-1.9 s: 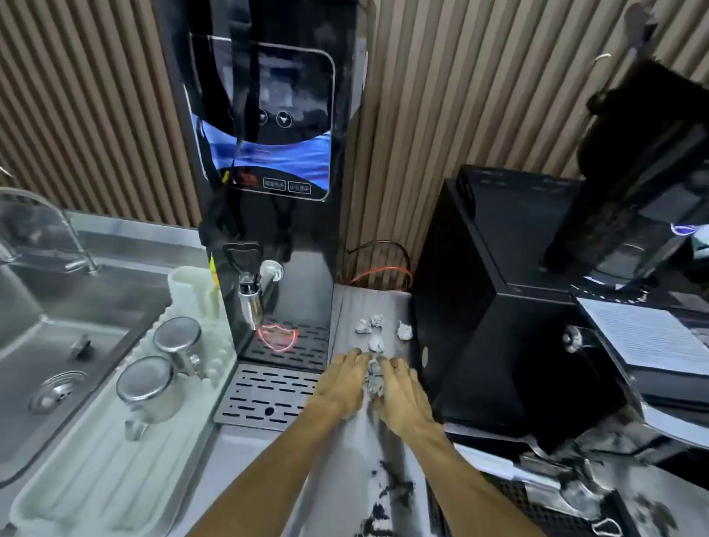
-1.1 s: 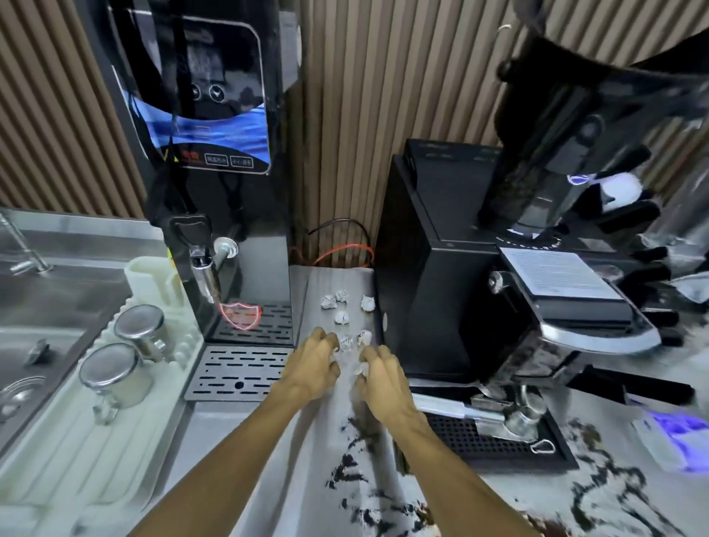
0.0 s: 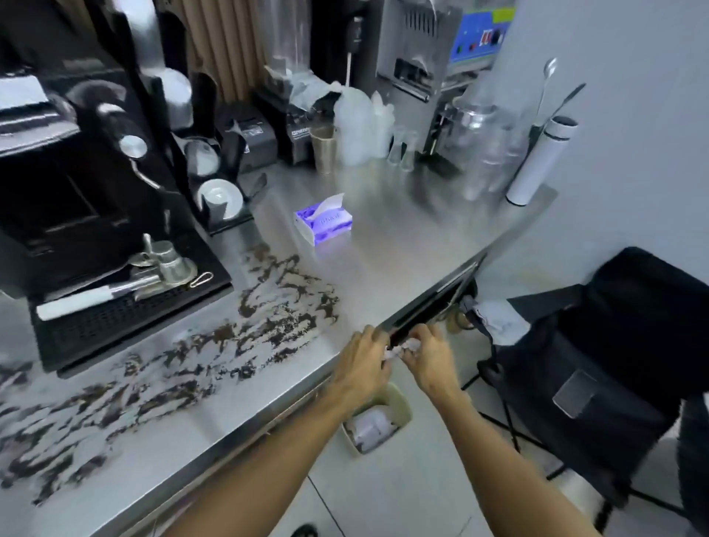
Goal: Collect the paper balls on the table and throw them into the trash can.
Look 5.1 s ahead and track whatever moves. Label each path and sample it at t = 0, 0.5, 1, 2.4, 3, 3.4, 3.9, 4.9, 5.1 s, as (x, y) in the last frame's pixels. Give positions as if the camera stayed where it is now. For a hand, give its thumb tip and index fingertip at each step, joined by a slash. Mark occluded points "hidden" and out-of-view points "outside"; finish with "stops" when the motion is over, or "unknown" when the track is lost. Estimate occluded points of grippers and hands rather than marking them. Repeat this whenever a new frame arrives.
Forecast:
crumpled white paper ball: (411, 345) (387, 412) hidden hidden hidden hidden hidden hidden hidden
crumpled white paper ball: outside outside outside outside outside outside (153, 362) hidden hidden
crumpled white paper ball: hidden hidden hidden hidden hidden outside (181, 355) hidden hidden
left hand: (387, 359)/(385, 340) (384, 409)/(383, 392) (402, 377)/(404, 356) outside outside outside (151, 367)/(147, 343) (380, 414)/(381, 395) (375, 412)/(376, 402)
right hand: (409, 355)/(411, 341) (394, 407)/(401, 395) (418, 375)/(429, 360) outside outside outside (185, 360)/(165, 344) (390, 415)/(396, 402) (401, 417)/(406, 404)

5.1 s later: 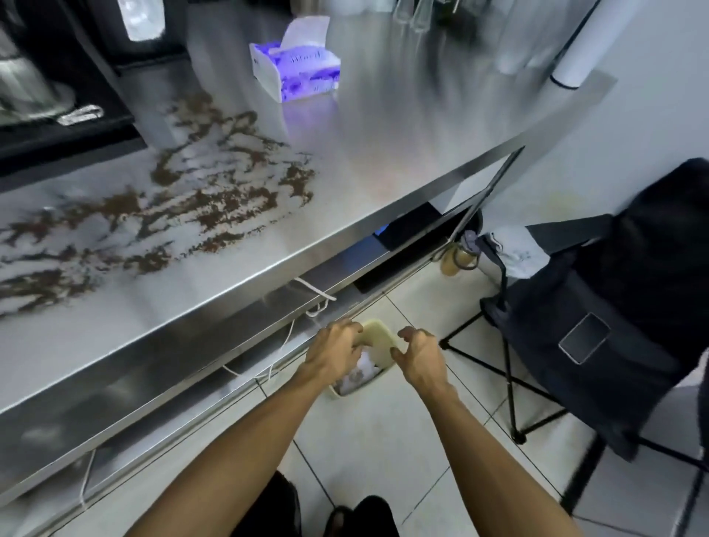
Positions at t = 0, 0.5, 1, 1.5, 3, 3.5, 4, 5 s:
crumpled white paper ball: outside outside outside outside outside outside (318, 326) hidden
crumpled white paper ball: outside outside outside outside hidden outside (351, 295) hidden
left hand: (360, 344)/(361, 332) (381, 277)/(381, 255) outside outside outside outside (317, 339)/(316, 293) (358, 338)/(355, 310)
right hand: (392, 351)/(400, 335) (392, 272)/(401, 262) outside outside outside outside (345, 316)/(345, 298) (397, 339)/(404, 319)

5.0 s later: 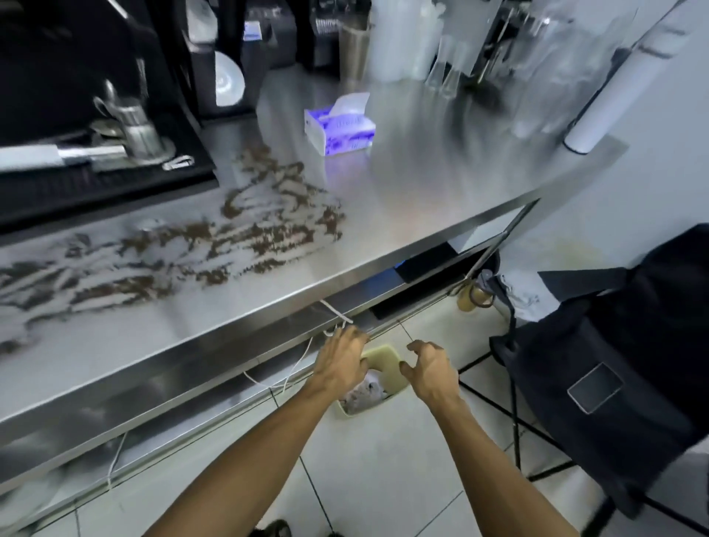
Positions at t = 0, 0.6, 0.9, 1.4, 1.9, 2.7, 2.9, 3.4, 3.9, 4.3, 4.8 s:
crumpled white paper ball: outside outside outside outside hidden hidden hidden hidden (260, 264) hidden hidden
crumpled white paper ball: outside outside outside outside outside hidden hidden hidden (290, 249) hidden hidden
left hand: (368, 357)/(368, 332) (273, 256)/(269, 216) (8, 227)/outside outside outside outside outside outside (249, 275)/(251, 243) (368, 338)/(368, 315) (387, 335)/(392, 308)
right hand: (402, 362)/(410, 345) (302, 245)/(309, 203) (44, 222)/(51, 174) outside outside outside outside outside (290, 261)/(276, 242) (401, 335)/(395, 318) (424, 337)/(430, 317)

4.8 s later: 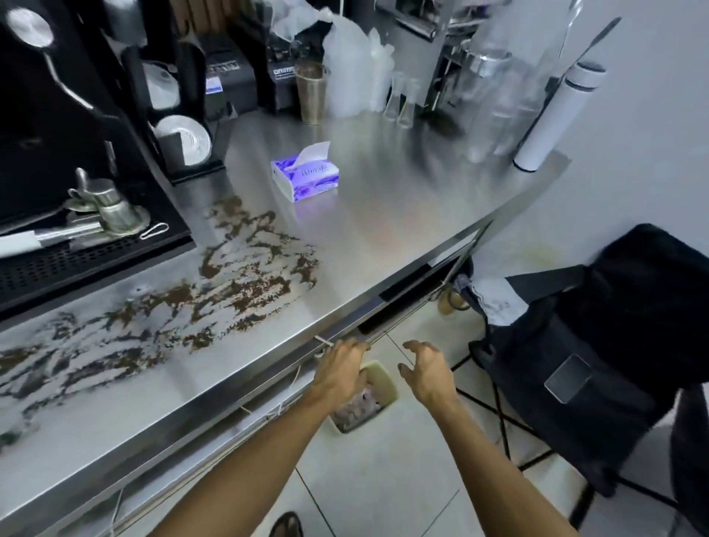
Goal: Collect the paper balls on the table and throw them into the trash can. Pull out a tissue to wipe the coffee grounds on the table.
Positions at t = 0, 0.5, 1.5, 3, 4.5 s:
white tissue sheet: (312, 154) (312, 154) (306, 157) (251, 109) (223, 185)
left hand: (368, 366)/(370, 340) (364, 290)/(367, 268) (313, 183)/(281, 149) (222, 105)/(219, 112) (187, 187)/(195, 186)
right hand: (402, 364)/(406, 343) (388, 280)/(393, 265) (321, 156)/(314, 139) (294, 85)/(291, 76) (247, 172)/(238, 174)

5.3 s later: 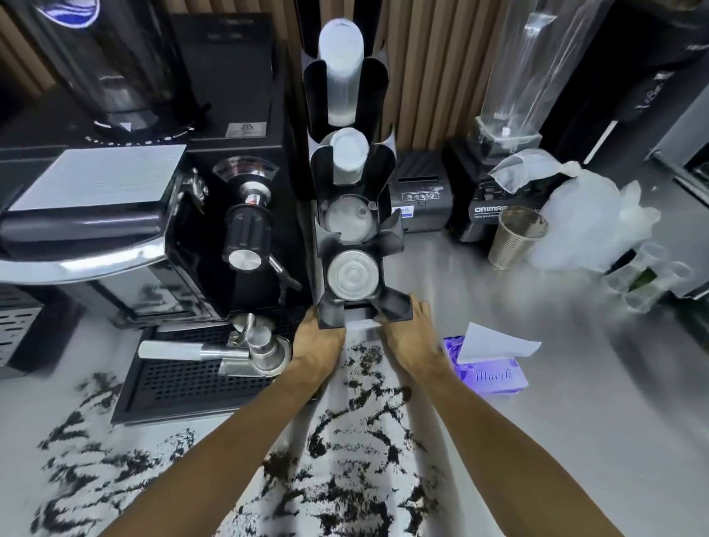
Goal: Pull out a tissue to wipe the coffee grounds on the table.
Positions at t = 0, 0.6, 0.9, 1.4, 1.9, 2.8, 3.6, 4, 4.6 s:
white tissue sheet: (362, 326) (363, 347) (368, 378) (364, 414) (337, 404) (389, 381) (416, 415) (408, 423) (395, 448)
left hand: (336, 331)/(339, 315) (328, 364)/(328, 355) (331, 404)/(330, 389) (327, 427)/(323, 418) (303, 428)/(310, 415) (337, 387)/(352, 381) (365, 401)/(385, 396) (365, 410)/(390, 409) (347, 423)/(388, 427)
right hand: (383, 326)/(385, 326) (388, 367)/(385, 349) (401, 402)/(393, 386) (406, 424)/(394, 411) (375, 411)/(365, 397) (437, 393)/(430, 394) (470, 452)/(450, 430) (452, 458)/(434, 442) (449, 506)/(423, 466)

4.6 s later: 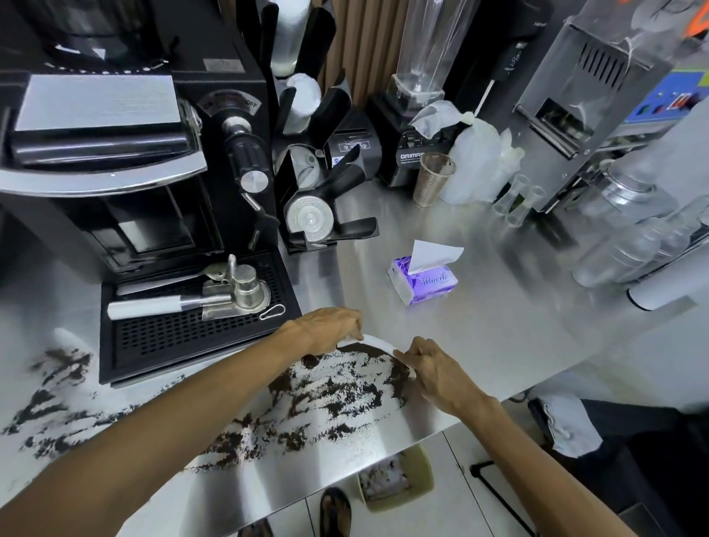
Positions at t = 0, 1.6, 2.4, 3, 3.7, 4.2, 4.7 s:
white tissue sheet: (374, 343) (357, 373) stops
left hand: (334, 335)/(366, 330) (355, 378)/(350, 369) unknown
right hand: (420, 370)/(397, 351) (357, 385)/(367, 376) (357, 380)/(366, 367) (361, 378)/(359, 360) (349, 391)/(358, 363) (350, 382)/(354, 362) (353, 382)/(352, 365)

